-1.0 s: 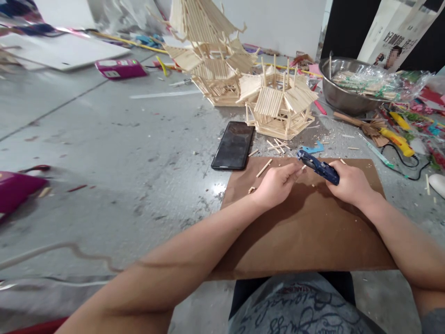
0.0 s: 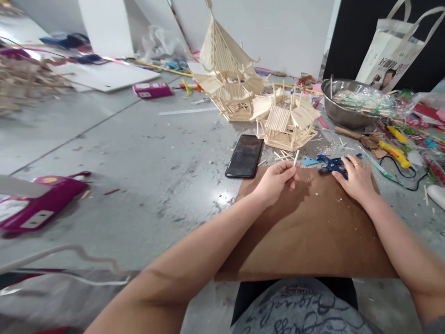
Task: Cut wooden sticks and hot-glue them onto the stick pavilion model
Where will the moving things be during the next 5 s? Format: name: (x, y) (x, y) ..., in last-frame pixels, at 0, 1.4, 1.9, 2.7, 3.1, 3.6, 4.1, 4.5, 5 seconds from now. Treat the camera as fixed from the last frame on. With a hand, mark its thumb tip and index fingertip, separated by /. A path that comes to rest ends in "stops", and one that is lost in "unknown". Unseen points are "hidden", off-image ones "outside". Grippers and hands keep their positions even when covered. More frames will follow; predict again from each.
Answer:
blue cutting pliers: (334, 164) (319, 162) (319, 162) (319, 162) (319, 162) (319, 162) (319, 162) (319, 162) (333, 165)
short wooden stick: (296, 159) (286, 130) (285, 130) (286, 129) (287, 129) (287, 130) (287, 129) (287, 126) (302, 139)
left hand: (300, 167)/(299, 169) (289, 130)/(284, 140) (287, 131)/(282, 141) (288, 131)/(282, 140) (288, 131)/(283, 142) (289, 134)/(283, 138) (290, 131)/(283, 140) (290, 128)/(284, 140) (300, 146)/(296, 153)
right hand: (334, 172)/(340, 161) (298, 135)/(287, 124) (294, 133)/(286, 124) (295, 133)/(286, 124) (296, 133)/(286, 124) (296, 133)/(287, 124) (296, 133)/(287, 124) (296, 134)/(287, 124) (337, 165)/(345, 167)

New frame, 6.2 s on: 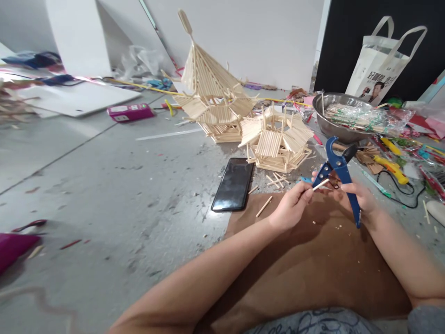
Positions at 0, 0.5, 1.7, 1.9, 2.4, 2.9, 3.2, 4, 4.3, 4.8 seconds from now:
blue cutting pliers: (339, 169) (337, 170) (325, 179) (325, 180) (325, 181) (326, 180) (334, 170) (342, 175) stops
yellow hot glue gun: (392, 168) (392, 168) (392, 168) (392, 168) (392, 168) (392, 168) (392, 168) (389, 166) (400, 153) (357, 126)
short wooden stick: (320, 185) (308, 174) (307, 180) (307, 180) (308, 181) (311, 179) (308, 175) (288, 160) (286, 159) (281, 157)
left hand: (313, 191)/(311, 200) (300, 180)/(302, 184) (302, 183)/(303, 191) (302, 183)/(303, 191) (302, 184)/(303, 192) (303, 185)/(303, 194) (303, 182)/(303, 192) (289, 169)/(289, 179) (285, 167)/(286, 175) (283, 165)/(283, 173)
right hand: (337, 183)/(321, 180) (334, 187)/(333, 171) (331, 192)/(326, 175) (331, 192)/(326, 175) (331, 193)/(326, 179) (330, 191)/(328, 184) (331, 181)/(341, 168) (389, 166)/(401, 174) (401, 161)/(407, 165) (345, 145)/(347, 139)

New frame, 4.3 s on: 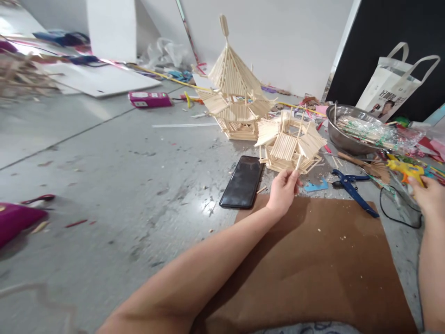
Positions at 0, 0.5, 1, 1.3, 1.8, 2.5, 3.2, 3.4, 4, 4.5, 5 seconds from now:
yellow hot glue gun: (407, 171) (377, 141) (323, 133) (315, 134) (312, 135) (314, 135) (312, 142) (311, 142) (313, 141) (334, 146) (332, 145)
right hand: (407, 179)/(412, 183) (361, 158)/(362, 151) (323, 145)/(330, 146) (319, 145)/(327, 143) (316, 145)/(323, 141) (317, 145)/(325, 142) (316, 151)/(322, 150) (315, 151)/(322, 150) (316, 150)/(325, 150) (334, 151)/(339, 158) (333, 150)/(341, 159)

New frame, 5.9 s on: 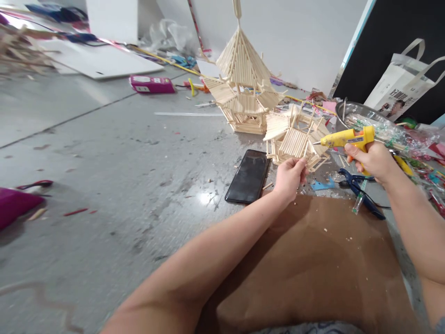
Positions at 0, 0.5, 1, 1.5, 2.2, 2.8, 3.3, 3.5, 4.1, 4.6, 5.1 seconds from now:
yellow hot glue gun: (350, 139) (345, 137) (338, 138) (338, 137) (337, 137) (339, 137) (338, 137) (338, 137) (339, 138) (337, 139) (346, 140)
right hand: (345, 146)/(345, 153) (339, 145)/(342, 152) (332, 146)/(337, 149) (332, 147)/(338, 148) (332, 146)/(337, 147) (333, 147)/(339, 147) (332, 147)/(338, 147) (332, 147)/(338, 146) (333, 147)/(339, 146) (332, 148)/(336, 148) (340, 150)/(343, 153)

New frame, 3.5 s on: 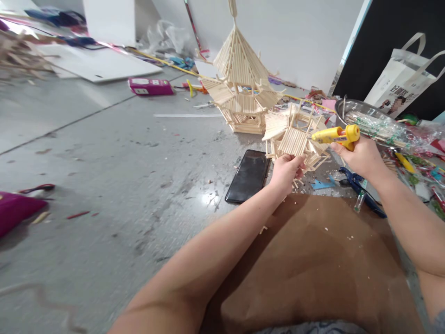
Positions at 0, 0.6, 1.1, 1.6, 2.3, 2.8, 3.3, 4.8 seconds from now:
yellow hot glue gun: (338, 135) (338, 136) (336, 137) (346, 138) (382, 162) (375, 162) (373, 163) (372, 164)
longer wooden stick: hidden hidden hidden hidden (286, 203) (282, 214) (279, 226) (279, 226)
left hand: (305, 156)/(299, 163) (306, 155)/(299, 163) (305, 156)/(299, 162) (305, 161)/(299, 164) (279, 205)/(280, 203) (284, 196)/(285, 197) (281, 189)/(281, 193) (274, 150)/(271, 158)
right hand: (332, 145)/(338, 144) (333, 145)/(339, 144) (331, 146)/(336, 146) (340, 148)/(343, 151) (374, 169)/(370, 173) (368, 171)/(365, 176) stops

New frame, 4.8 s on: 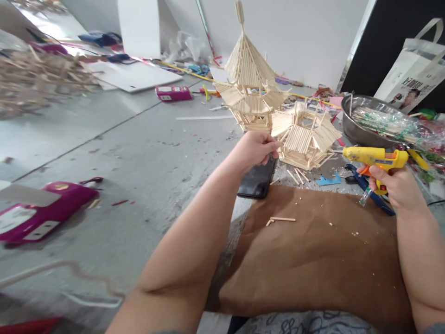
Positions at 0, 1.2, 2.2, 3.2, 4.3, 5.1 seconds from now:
blue cutting pliers: (364, 184) (364, 184) (364, 184) (364, 184) (365, 177) (375, 199)
yellow hot glue gun: (376, 160) (371, 161) (415, 179) (404, 173) (417, 184) (417, 184)
short wooden stick: (279, 148) (283, 145) (282, 156) (322, 193) (329, 188) (323, 185)
left hand: (279, 147)/(276, 154) (284, 143)/(282, 147) (281, 154)/(276, 159) (317, 200)/(320, 203) (326, 196)/(321, 202) (322, 192)/(323, 202)
right hand: (369, 168)/(366, 171) (365, 170)/(363, 169) (412, 177)/(414, 180) (400, 174)/(407, 177) (368, 183)/(371, 182) (380, 210)/(360, 204)

